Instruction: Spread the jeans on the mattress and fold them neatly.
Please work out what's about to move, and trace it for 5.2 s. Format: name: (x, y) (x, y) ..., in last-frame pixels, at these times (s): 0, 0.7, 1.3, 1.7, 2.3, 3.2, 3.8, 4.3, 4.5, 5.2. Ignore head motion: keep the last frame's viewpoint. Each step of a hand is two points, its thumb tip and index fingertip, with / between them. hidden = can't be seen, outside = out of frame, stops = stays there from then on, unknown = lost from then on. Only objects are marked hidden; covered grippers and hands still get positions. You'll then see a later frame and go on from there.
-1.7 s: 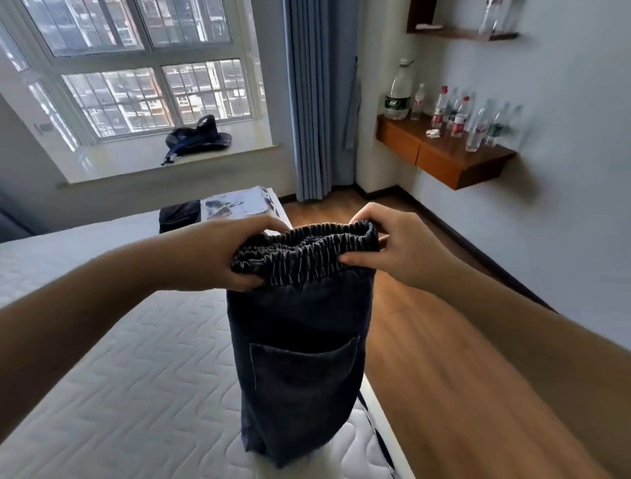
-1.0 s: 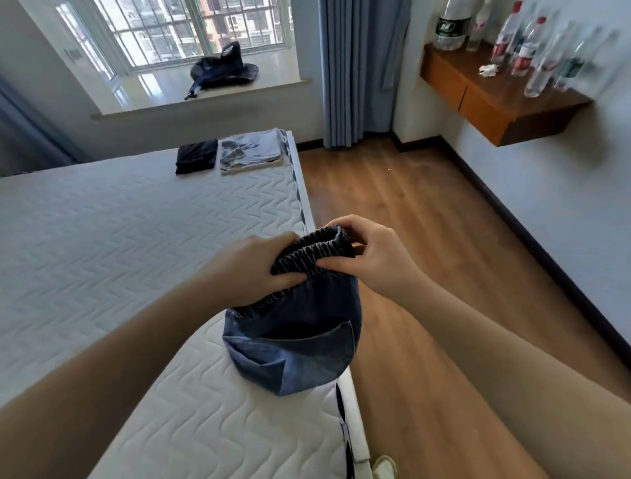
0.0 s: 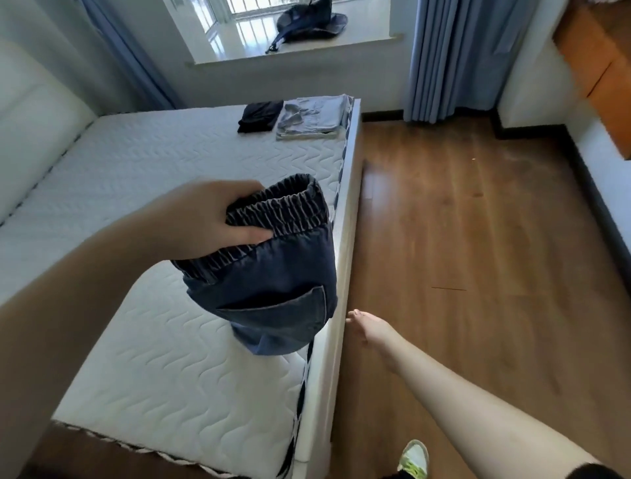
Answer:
blue denim jeans: (271, 272) (227, 228) (197, 139) (191, 64) (235, 160) (249, 238) (256, 283) (263, 301) stops
left hand: (276, 231)/(274, 213) (134, 119)/(132, 99) outside outside (170, 132)/(149, 131) (202, 293)/(198, 302) (208, 364)/(206, 371) (207, 402)/(203, 409) (211, 406)/(207, 419) (213, 344)/(193, 349)
right hand: (354, 312)/(347, 317) (312, 208)/(295, 216) (267, 56)/(260, 66) outside (222, 70)/(221, 73) (198, 191)/(196, 189) (199, 267)/(199, 267) (198, 296)/(194, 297) (200, 300)/(197, 300) (210, 301)/(196, 298)

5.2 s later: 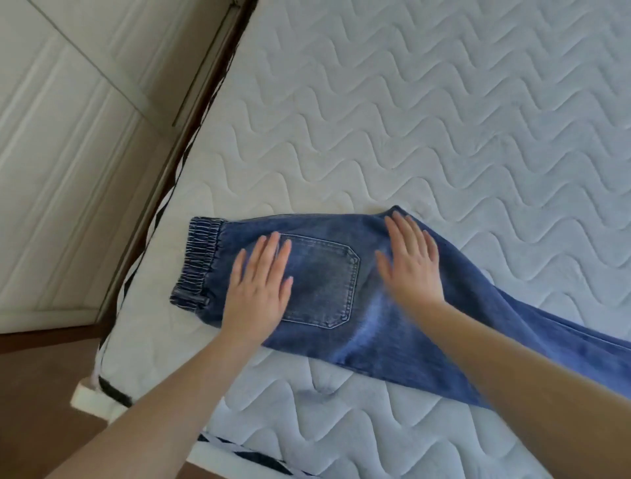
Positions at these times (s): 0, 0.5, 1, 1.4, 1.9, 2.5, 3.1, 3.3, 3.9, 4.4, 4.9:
blue denim jeans: (370, 301) (370, 301) (370, 301) (398, 312) (432, 307) (413, 324) (487, 346) (487, 346) (629, 427) outside (601, 399)
left hand: (288, 273)/(281, 238) (328, 321)/(325, 297) (570, 418)/(605, 383) (576, 437)/(607, 399) outside (321, 253)/(304, 232) (476, 338)/(495, 313) (535, 367)/(556, 345) outside outside outside
right hand: (381, 253)/(392, 222) (454, 352)/(460, 316) outside outside outside (476, 339)/(501, 330) (552, 381)/(546, 361) (622, 421)/(622, 399) outside outside outside

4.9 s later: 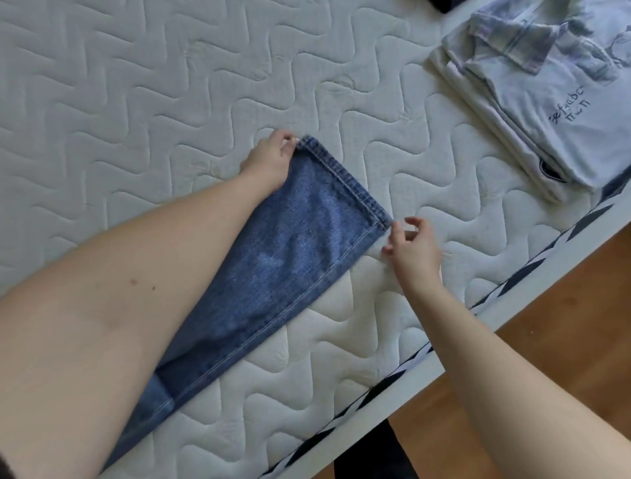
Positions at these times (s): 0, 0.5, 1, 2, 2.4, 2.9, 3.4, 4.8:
blue denim jeans: (237, 301) (216, 302) (203, 317) (172, 330) (172, 330) (171, 336) (172, 332) (273, 297)
left hand: (294, 142)/(290, 142) (287, 168)/(284, 163) (256, 227)/(249, 208) (217, 326)/(191, 295) (168, 334)/(167, 308) (9, 417)/outside outside (324, 146)/(323, 160)
right hand: (396, 220)/(402, 218) (396, 223)/(408, 218) (332, 164)/(353, 148) (293, 267)/(302, 231) (259, 281)/(268, 242) (63, 402)/(54, 357) outside (377, 212)/(367, 212)

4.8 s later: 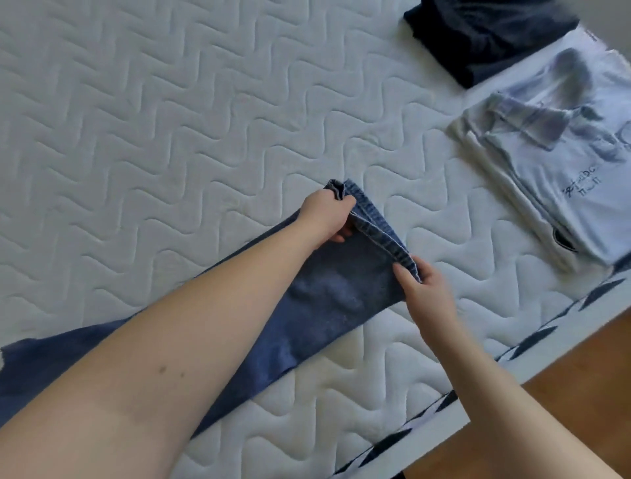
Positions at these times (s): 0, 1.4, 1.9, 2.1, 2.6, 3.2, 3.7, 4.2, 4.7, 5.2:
blue denim jeans: (281, 331) (276, 324) (231, 335) (231, 335) (231, 335) (238, 346) (224, 356) stops
left hand: (350, 198)/(347, 210) (358, 185)/(357, 165) (170, 329)/(177, 318) (152, 384)/(139, 355) (104, 434)/(88, 400) (71, 333)/(66, 325) (39, 381)/(37, 371) (65, 432)/(72, 412) (73, 432)/(75, 407) (69, 443)/(59, 408)
right hand: (395, 265)/(387, 265) (431, 256)/(446, 245) (242, 324)/(243, 288) (191, 343)/(191, 307) (156, 322)/(178, 281) (106, 330)/(121, 306) (117, 333)/(91, 333) (150, 370)/(130, 352) (107, 385)/(102, 354) (134, 345)/(151, 303)

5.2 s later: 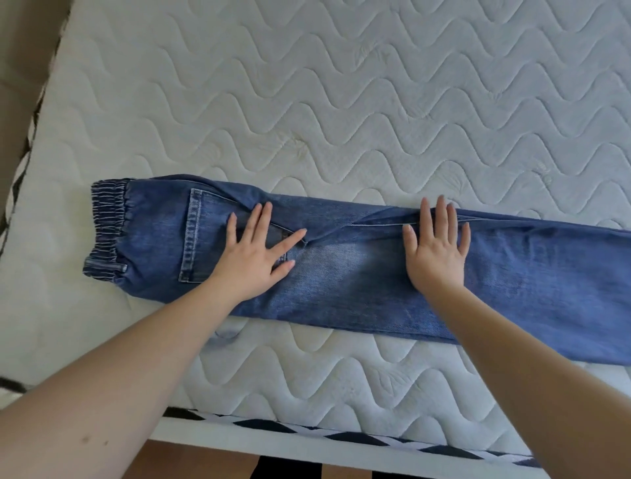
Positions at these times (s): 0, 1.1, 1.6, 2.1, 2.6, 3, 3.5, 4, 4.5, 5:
blue denim jeans: (360, 272) (360, 272) (412, 287) (418, 287) (369, 281) (315, 256) (317, 267) (313, 270) (288, 266) (291, 269)
left hand: (292, 259)/(300, 225) (455, 238)/(461, 203) (562, 269)/(578, 233) (573, 257)/(591, 230) (433, 232)/(422, 201) (421, 257)/(421, 224) (347, 212)/(368, 206) (371, 212)/(372, 205) (331, 211)/(316, 210) (325, 218)/(308, 211)
right hand: (409, 225)/(426, 200) (592, 270)/(618, 250) outside outside (574, 257)/(571, 224) (461, 249)/(458, 208) (398, 259)/(389, 227) (492, 220)/(495, 199) (482, 210)/(489, 208) (472, 211)/(487, 210)

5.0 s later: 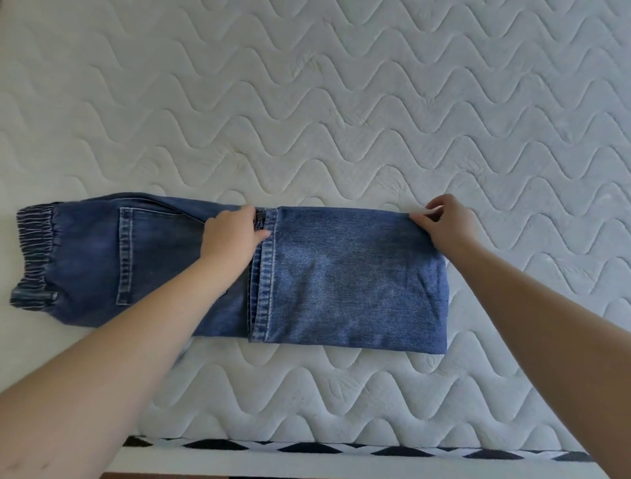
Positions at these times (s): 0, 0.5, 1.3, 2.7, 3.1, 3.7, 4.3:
blue denim jeans: (246, 281) (251, 277) (332, 276) (204, 284) (213, 275) (228, 272) (280, 213)
left hand: (267, 229)/(249, 224) (282, 254)/(270, 217) (386, 271)/(380, 227) (106, 233)/(133, 226) (99, 235)/(115, 242) (166, 221)/(171, 225) (163, 213)/(175, 174)
right hand: (411, 214)/(427, 211) (411, 252)/(430, 262) (537, 278)/(534, 276) (138, 214)/(161, 220) (146, 245)/(143, 238) (299, 227)/(318, 221) (397, 197)/(400, 163)

